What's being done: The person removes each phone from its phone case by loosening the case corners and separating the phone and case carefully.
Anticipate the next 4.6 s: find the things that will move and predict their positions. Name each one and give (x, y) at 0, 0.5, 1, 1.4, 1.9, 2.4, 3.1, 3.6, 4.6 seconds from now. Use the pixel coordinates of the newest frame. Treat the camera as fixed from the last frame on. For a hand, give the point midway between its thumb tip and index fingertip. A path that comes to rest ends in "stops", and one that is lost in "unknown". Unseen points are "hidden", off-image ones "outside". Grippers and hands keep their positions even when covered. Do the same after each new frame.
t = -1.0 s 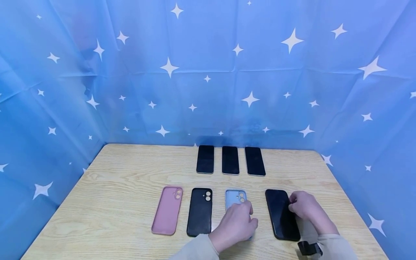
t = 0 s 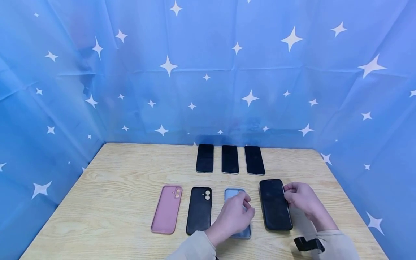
black-screen smartphone: (276, 204) (262, 197) (251, 193) (248, 192) (248, 194) (248, 196) (249, 197) (250, 195) (241, 184)
black phone case: (276, 205) (262, 198) (251, 193) (248, 193) (248, 195) (248, 196) (249, 198) (250, 196) (241, 185)
left hand: (257, 207) (255, 206) (254, 206) (251, 205) (250, 207) (251, 208) (251, 209) (251, 206) (244, 196)
right hand: (292, 193) (278, 186) (269, 182) (265, 179) (262, 171) (265, 172) (265, 174) (265, 174) (256, 177)

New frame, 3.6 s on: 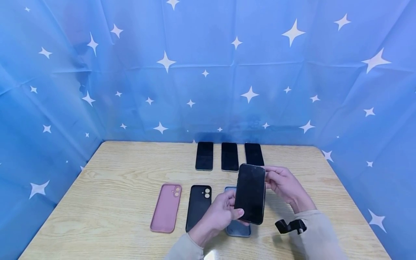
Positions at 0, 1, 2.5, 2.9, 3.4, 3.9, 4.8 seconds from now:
black-screen smartphone: (250, 194) (241, 182) (234, 173) (235, 174) (237, 175) (234, 172) (231, 173)
black phone case: (250, 194) (241, 183) (234, 174) (235, 175) (237, 176) (235, 173) (231, 174)
left hand: (252, 205) (244, 194) (237, 186) (238, 188) (239, 188) (238, 185) (234, 185)
right hand: (265, 172) (257, 175) (250, 193) stops

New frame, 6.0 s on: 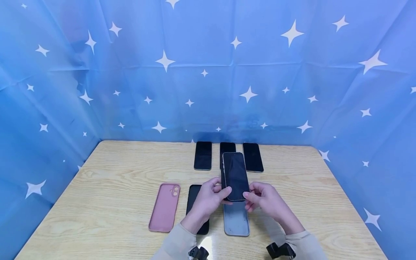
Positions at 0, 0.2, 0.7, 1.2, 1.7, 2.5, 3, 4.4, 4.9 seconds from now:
black-screen smartphone: (236, 176) (238, 176) (241, 173) (244, 171) (254, 168) (267, 165) (275, 164) (279, 162) (279, 158)
black phone case: (234, 178) (234, 178) (232, 178) (230, 176) (234, 175) (241, 178) (246, 180) (254, 186) (253, 187)
left hand: (236, 186) (236, 186) (234, 185) (234, 184) (235, 186) (242, 188) (246, 191) (254, 197) (254, 197)
right hand: (251, 196) (252, 194) (256, 191) (260, 186) (268, 183) (282, 179) (289, 179) (294, 174) (295, 170)

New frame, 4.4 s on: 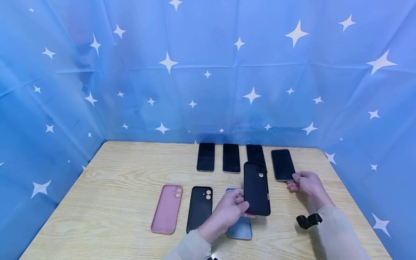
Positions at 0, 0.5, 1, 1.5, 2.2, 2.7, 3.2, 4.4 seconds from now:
black phone case: (257, 188) (257, 190) (257, 191) (260, 195) (266, 203) (268, 208) (269, 212) (271, 216)
left hand: (257, 200) (257, 200) (258, 201) (260, 205) (267, 214) (273, 219) (270, 226) (264, 218)
right hand: (299, 176) (299, 172) (298, 172) (298, 172) (294, 169) (291, 170) (289, 170) (286, 170)

